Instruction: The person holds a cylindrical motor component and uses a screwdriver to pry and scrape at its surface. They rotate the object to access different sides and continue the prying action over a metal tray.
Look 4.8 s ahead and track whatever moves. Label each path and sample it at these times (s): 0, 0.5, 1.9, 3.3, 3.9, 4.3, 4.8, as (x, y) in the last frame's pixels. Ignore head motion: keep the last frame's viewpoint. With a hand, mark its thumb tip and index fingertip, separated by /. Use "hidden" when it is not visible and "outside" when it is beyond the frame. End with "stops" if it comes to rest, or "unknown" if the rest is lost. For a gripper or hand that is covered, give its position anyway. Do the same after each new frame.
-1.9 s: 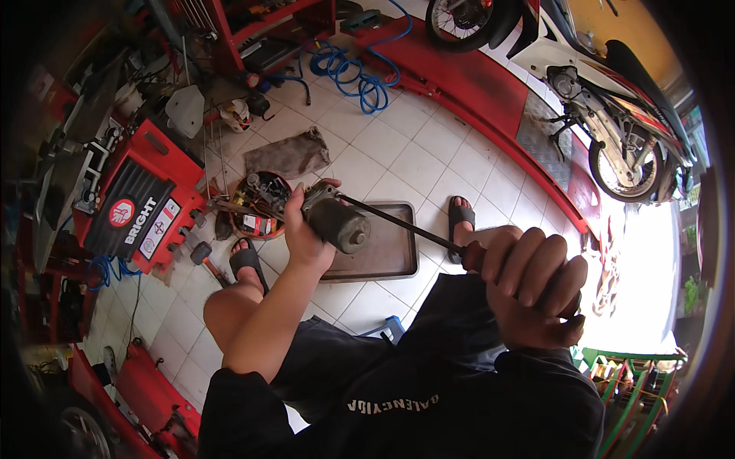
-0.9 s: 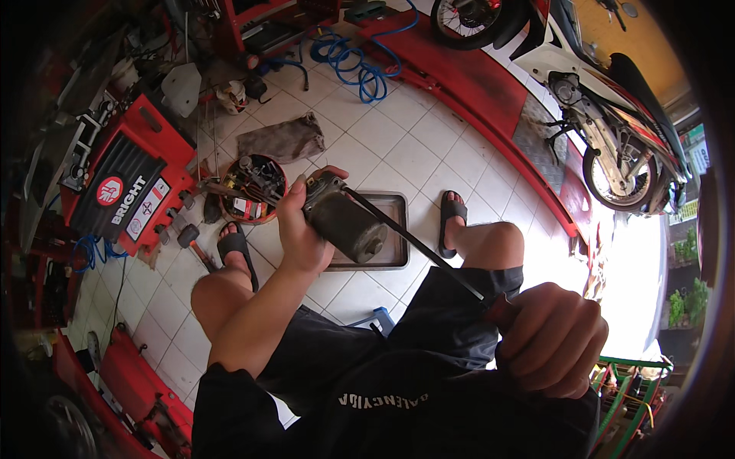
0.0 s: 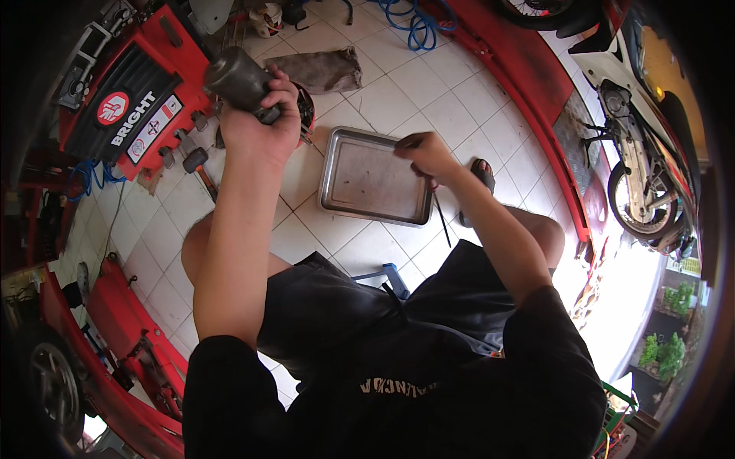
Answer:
cylindrical metal motor: (242, 84) (212, 96) (365, 113) (369, 113) (373, 116) (373, 117) (337, 91)
long red-handled screwdriver: (438, 204) (393, 192) (426, 149) (419, 154) (419, 153) (419, 155) (473, 116)
left hand: (239, 82)/(269, 70) (207, 90)/(232, 72) (329, 86)/(373, 82) (339, 91)/(376, 87) (338, 93)/(374, 89) (336, 94)/(372, 89) (301, 80)/(328, 69)
right hand: (398, 156)/(400, 153) (352, 188)/(352, 184) (391, 147)/(401, 133) (388, 150)/(397, 136) (388, 152)/(399, 134) (383, 156)/(400, 141) (477, 102)/(458, 98)

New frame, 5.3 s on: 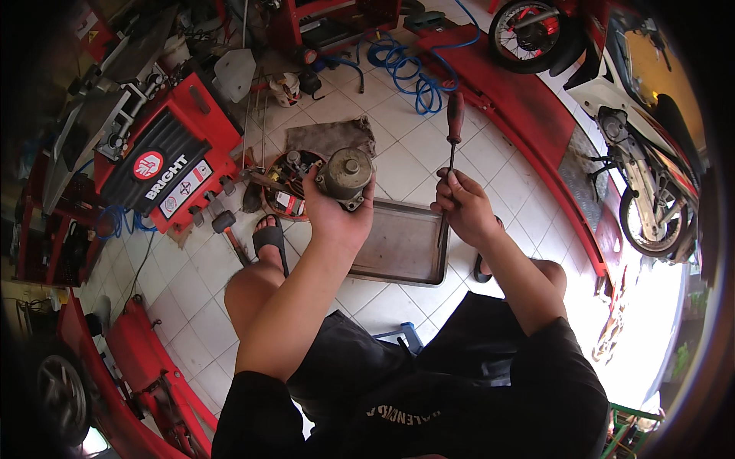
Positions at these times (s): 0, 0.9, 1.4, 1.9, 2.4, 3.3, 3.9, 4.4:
cylindrical metal motor: (346, 174) (370, 187) (385, 196) (382, 191) (372, 187) (363, 184) (374, 192) (376, 194)
long red-handled screwdriver: (451, 158) (503, 196) (492, 184) (483, 175) (467, 163) (456, 170) (456, 167) (471, 183)
left hand: (315, 166)/(338, 156) (335, 175)/(356, 167) (346, 181)/(371, 172) (350, 180)/(368, 173) (338, 178)/(361, 167) (334, 178)/(356, 167) (344, 185)/(363, 174) (344, 186)/(366, 175)
right hand: (452, 176)/(437, 176) (453, 203)/(434, 199) (440, 201)/(439, 187) (436, 191)/(431, 177) (412, 196)/(418, 178) (414, 198)/(405, 177) (412, 200)/(415, 186) (409, 204)/(412, 181)

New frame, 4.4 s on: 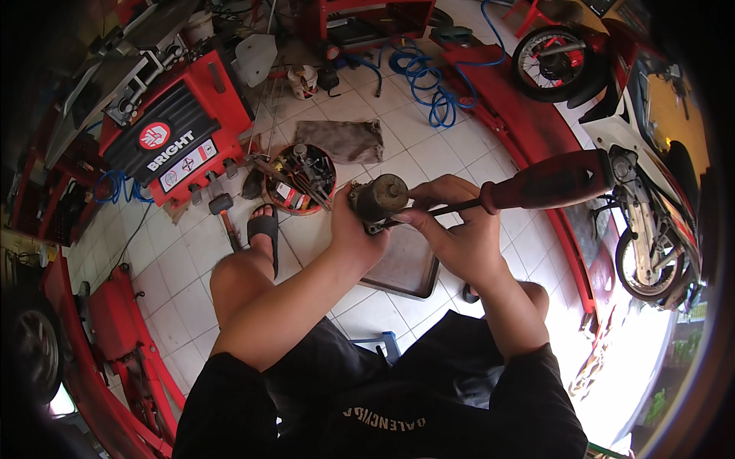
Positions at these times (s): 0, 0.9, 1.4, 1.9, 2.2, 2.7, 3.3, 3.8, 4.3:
cylindrical metal motor: (379, 199) (381, 205) (384, 208) (365, 223) (362, 224) (361, 224) (350, 193) (357, 203) (357, 203)
long red-handled screwdriver: (478, 202) (463, 218) (470, 265) (450, 306) (448, 305) (442, 307) (455, 288) stops
left hand: (348, 185)/(372, 178) (358, 191)/(380, 187) (351, 180)/(370, 182) (321, 183)/(350, 181) (321, 185)/(347, 182) (321, 182)/(347, 181) (310, 155)/(339, 155) (317, 161)/(346, 163) (317, 163)/(346, 164)
right hand: (411, 214)/(418, 191) (444, 269)/(456, 169) (505, 298)/(526, 269) (484, 335)/(479, 315) (475, 338)/(481, 317) (471, 341)/(474, 310) (489, 345)/(497, 310) (485, 332)/(490, 304) (485, 332)/(487, 304)

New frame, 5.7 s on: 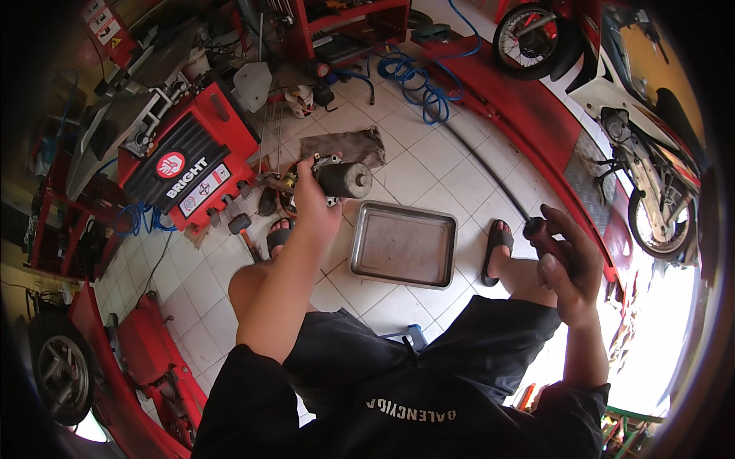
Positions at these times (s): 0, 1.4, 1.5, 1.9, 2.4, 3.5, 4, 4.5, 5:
cylindrical metal motor: (342, 179) (390, 219) (398, 226) (399, 228) (385, 224) (268, 202) (289, 199) (345, 177) (409, 229)
long red-handled screwdriver: (517, 209) (428, 210) (431, 212) (434, 203) (450, 194) (429, 257) stops
left hand: (310, 159)/(335, 155) (404, 220)/(400, 192) (412, 230)/(408, 198) (411, 235)/(409, 199) (389, 205)/(380, 178) (261, 185)/(282, 186) (270, 181)/(291, 180) (304, 167)/(321, 156) (387, 193)/(415, 201)
right hand: (531, 267)/(525, 226) (415, 264)/(413, 246) (417, 261)/(414, 241) (434, 222)/(418, 240) (443, 216)/(438, 222) (411, 253)/(414, 246) (398, 238)/(396, 236) (423, 191)/(415, 196) (428, 232)/(435, 227)

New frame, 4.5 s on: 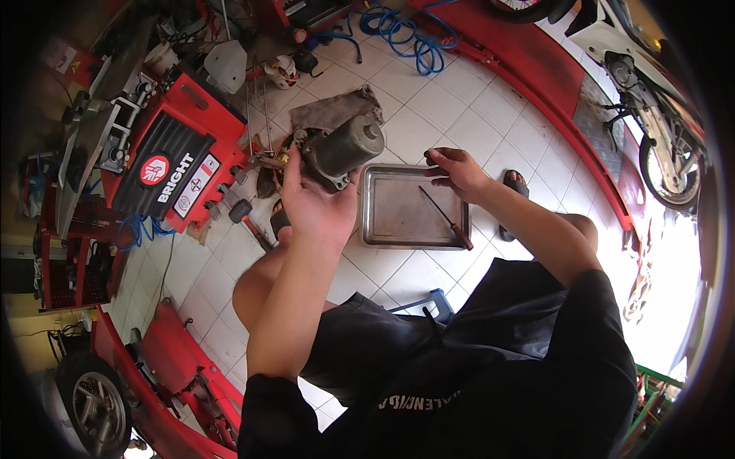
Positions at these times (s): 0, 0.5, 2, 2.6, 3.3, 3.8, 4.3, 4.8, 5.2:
cylindrical metal motor: (342, 150) (428, 204) (466, 203) (437, 183) (416, 166) (415, 171) stops
left hand: (291, 147)/(311, 130) (395, 162)/(429, 168) (428, 176)/(476, 185) (429, 166)/(451, 176) (431, 191)/(431, 145) (432, 193)/(427, 156) (429, 196)/(426, 160) stops
right hand: (432, 151)/(423, 157) (452, 208)/(462, 205) (480, 123)/(466, 141) (486, 130)/(474, 129) (454, 228)/(463, 210) (448, 223)/(452, 207) (453, 222)/(456, 209) stops

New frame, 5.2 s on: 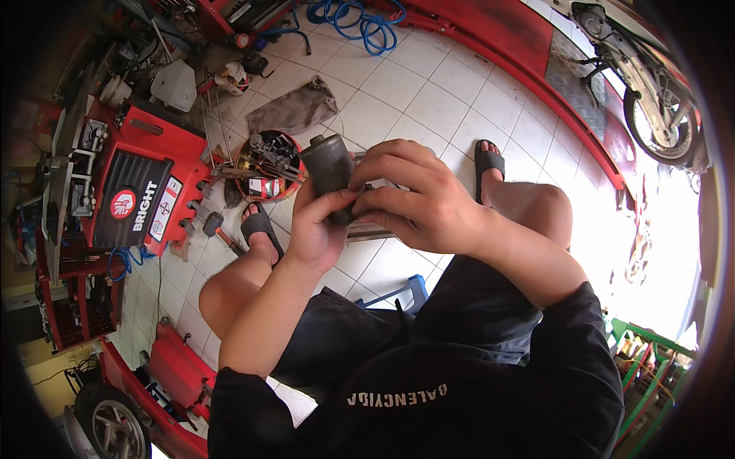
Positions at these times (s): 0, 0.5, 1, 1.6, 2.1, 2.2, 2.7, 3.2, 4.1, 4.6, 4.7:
cylindrical metal motor: (331, 174) (330, 177) (327, 197) (326, 192) (327, 189) (322, 195) (323, 178) stops
left hand: (345, 195)/(347, 156) (341, 199)/(344, 158) (305, 185)/(332, 172) (293, 178)/(323, 155) (297, 178)/(326, 155) (297, 179)/(326, 157) (311, 179)/(325, 157) (309, 177)/(330, 154) stops
right hand: (374, 224)/(370, 204) (367, 229)/(367, 202) (367, 221)/(358, 194) (357, 218)/(358, 196) (361, 215)/(360, 193) (360, 217)/(355, 192) (366, 217)/(360, 196) stops

